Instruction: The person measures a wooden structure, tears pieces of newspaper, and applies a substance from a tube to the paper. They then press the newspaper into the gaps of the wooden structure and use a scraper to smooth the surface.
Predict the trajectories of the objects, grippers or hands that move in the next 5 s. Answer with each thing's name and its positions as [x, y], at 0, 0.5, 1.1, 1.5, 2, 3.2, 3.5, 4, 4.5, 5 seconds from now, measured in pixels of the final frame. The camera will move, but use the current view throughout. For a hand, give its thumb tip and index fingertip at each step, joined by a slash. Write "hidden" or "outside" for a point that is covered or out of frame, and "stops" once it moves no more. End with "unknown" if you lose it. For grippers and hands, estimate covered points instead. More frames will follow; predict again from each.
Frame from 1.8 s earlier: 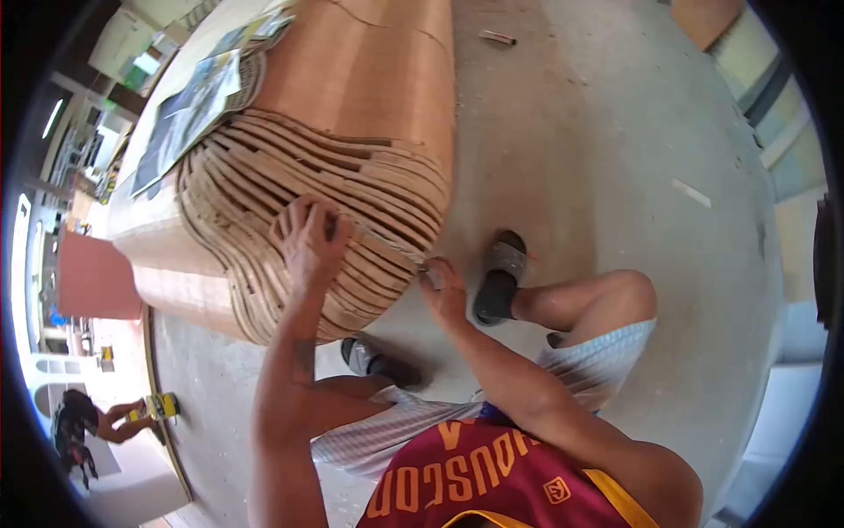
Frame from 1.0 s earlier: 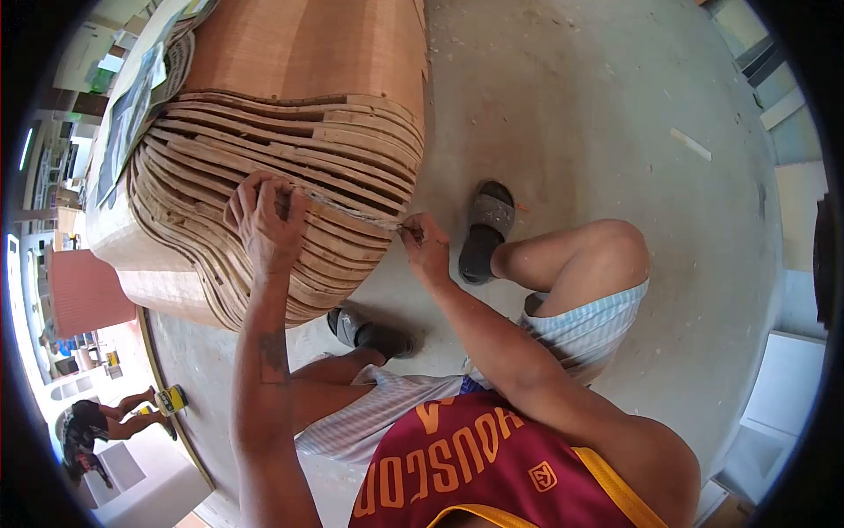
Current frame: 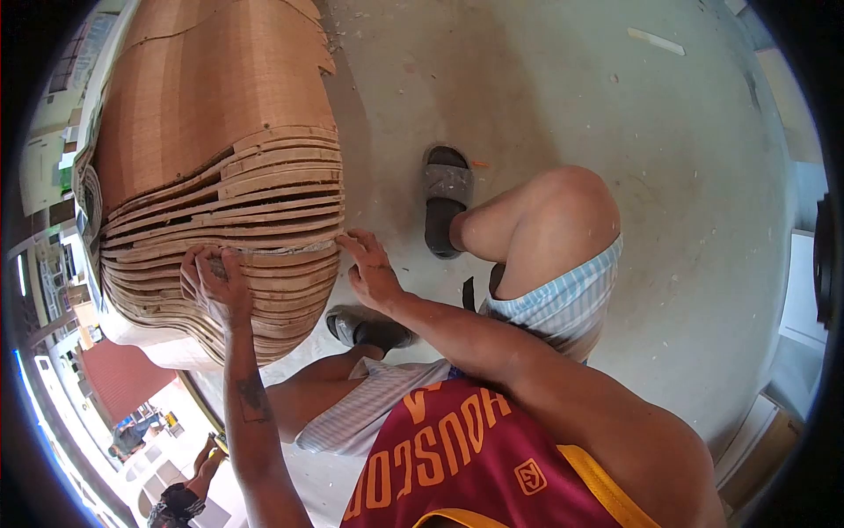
twisted newspaper strip: [287, 249] [293, 244] [292, 242] [291, 244] [291, 243] [279, 245] [283, 244] [287, 243] [288, 238] [305, 233]
right hand: [358, 269]/[342, 240] [349, 239]/[346, 232] [345, 238]/[342, 237] [349, 236]/[344, 233] [344, 237]/[340, 236] [328, 259]/[323, 242] [329, 254]/[323, 247] [332, 240]/[334, 228] [334, 237]/[334, 231] [362, 250]/[352, 236]

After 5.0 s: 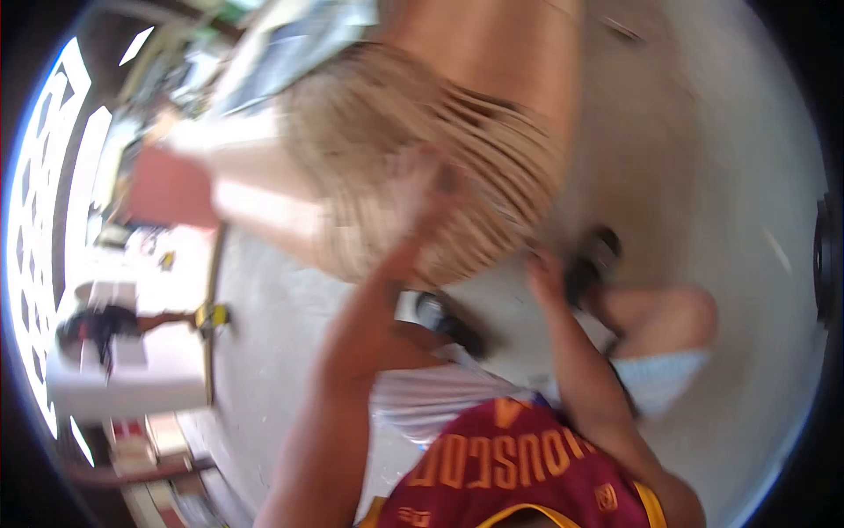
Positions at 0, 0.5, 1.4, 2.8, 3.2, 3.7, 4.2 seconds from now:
twisted newspaper strip: [494, 211] [504, 198] [496, 203] [482, 189] [492, 199] stops
right hand: [527, 257]/[524, 242] [537, 246]/[534, 228] [516, 253]/[518, 233] [482, 225]/[481, 193] [542, 221]/[536, 188] [608, 224]/[600, 180] [564, 250]/[558, 206]

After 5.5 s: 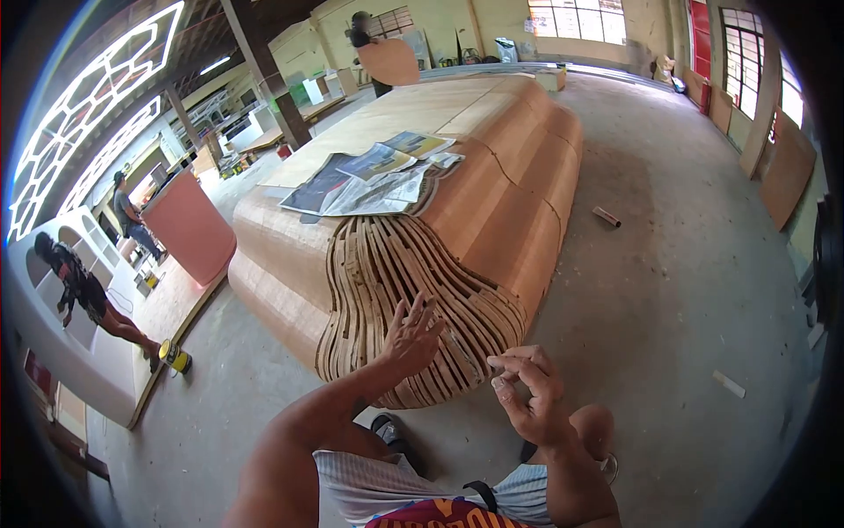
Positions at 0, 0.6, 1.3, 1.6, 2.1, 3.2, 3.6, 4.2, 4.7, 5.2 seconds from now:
Lifestyle newspaper sheet: [393, 154] [393, 154] [394, 153] [389, 155] [374, 135] [370, 363] [375, 374] [424, 319] [468, 379] [498, 362]
left hand: [434, 342]/[443, 321] [392, 207]/[390, 188] [382, 180]/[373, 177] [362, 162]/[358, 164] [340, 108]/[335, 113] [322, 325]/[332, 322] [348, 344]/[333, 357] [254, 295]/[270, 295] [325, 326]/[321, 319] [478, 351]/[476, 351]
right hand: [498, 382]/[494, 361] [465, 367]/[461, 347] [495, 312]/[491, 306] [506, 279]/[505, 280] [513, 280]/[512, 276] [477, 367]/[478, 343] [412, 346]/[409, 301] [588, 271]/[585, 266] [578, 310]/[580, 308] [548, 312]/[567, 296]

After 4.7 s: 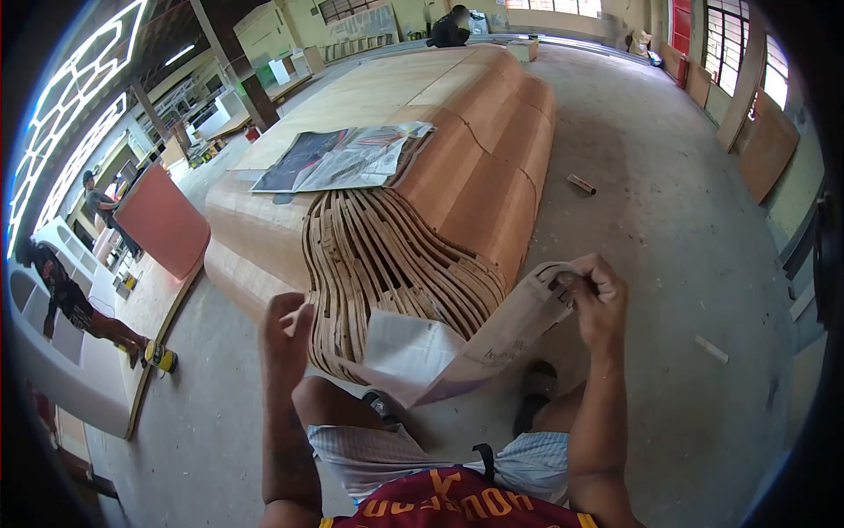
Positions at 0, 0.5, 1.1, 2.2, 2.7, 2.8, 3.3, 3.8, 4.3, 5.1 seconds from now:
Lifestyle newspaper sheet: [455, 350] [490, 332] [455, 306] [374, 342] [377, 344] [372, 345] [382, 335] [366, 320] [303, 365] [359, 366]
left hand: [307, 307]/[302, 301] [464, 321]/[462, 321] [413, 296]/[412, 276] [405, 376]/[394, 359] [375, 389]/[377, 383] [365, 388]/[370, 386] [287, 359]/[301, 349] [225, 337]/[236, 325] [159, 338]/[169, 338] [252, 394]/[240, 400]
right hand: [563, 276]/[564, 274] [533, 279]/[551, 263] [519, 268]/[518, 259] [417, 374]/[395, 359] [392, 403]/[385, 372] [391, 404]/[387, 371] [453, 313]/[450, 298] [531, 269]/[524, 252] [516, 210]/[508, 204] [487, 287]/[488, 277]

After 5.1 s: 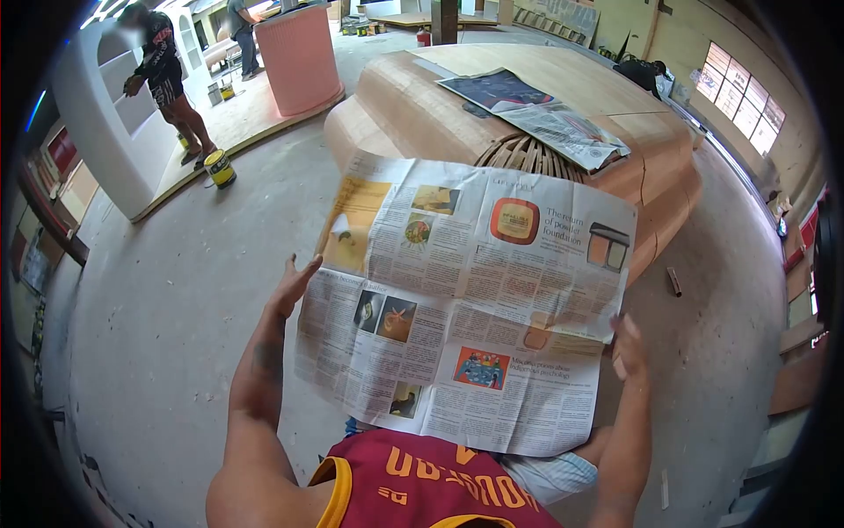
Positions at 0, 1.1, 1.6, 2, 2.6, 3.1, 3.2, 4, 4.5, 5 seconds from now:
Lifestyle newspaper sheet: [462, 304] [543, 343] [591, 289] [592, 302] [599, 341] [617, 341] [607, 346] [582, 381] [557, 350] [537, 358]
left hand: [323, 260]/[298, 256] [438, 272]/[446, 220] [507, 193]/[510, 208] [493, 217]/[506, 228] [508, 230]/[492, 143] [487, 385]/[542, 189] [474, 423]/[555, 284] [507, 362]/[519, 342] [474, 308]/[477, 293] [511, 332]/[514, 303]
right hand: [611, 314]/[607, 305] [776, 258]/[778, 248] [735, 321]/[798, 268] [705, 352]/[719, 307] [695, 307]/[728, 259] [741, 294]/[745, 280] [745, 305]/[750, 293] [660, 361]/[663, 352] [646, 295]/[637, 293] [597, 326]/[593, 315]

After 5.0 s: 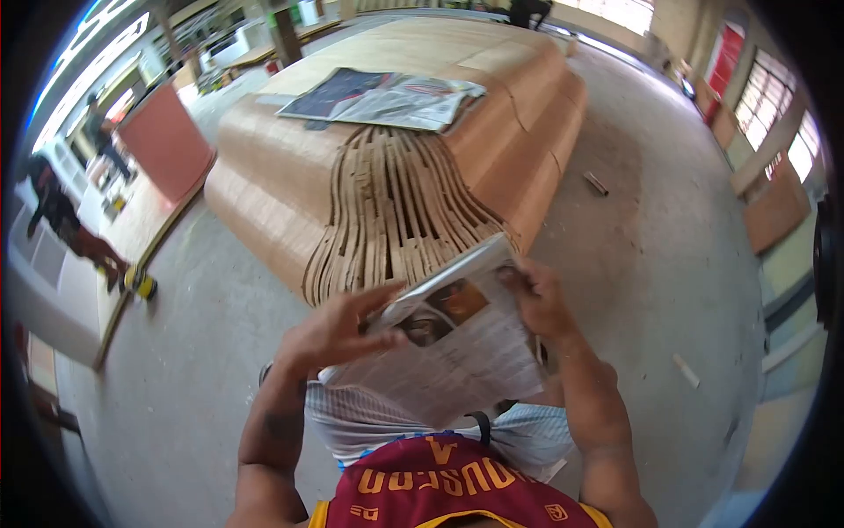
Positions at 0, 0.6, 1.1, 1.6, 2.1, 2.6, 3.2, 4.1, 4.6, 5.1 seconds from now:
Lifestyle newspaper sheet: [448, 337] [409, 385] [449, 436] [451, 344] [433, 352] [458, 386] [368, 310] [380, 314] [379, 323] [396, 335]
left hand: [403, 328]/[400, 296] [381, 374]/[402, 321] [425, 425]/[439, 435] [395, 372]/[404, 355] [355, 350]/[367, 339] [350, 416]/[364, 383] [361, 345]/[368, 338] [341, 362]/[347, 344] [334, 358]/[335, 335] [292, 384]/[307, 368]
right hand: [498, 277]/[492, 267] [447, 377]/[425, 362] [475, 398]/[462, 384] [525, 335]/[526, 310] [509, 329]/[510, 304] [506, 338]/[513, 335] [364, 254]/[352, 240] [419, 252]/[410, 236] [436, 280]/[430, 256] [489, 292]/[495, 288]

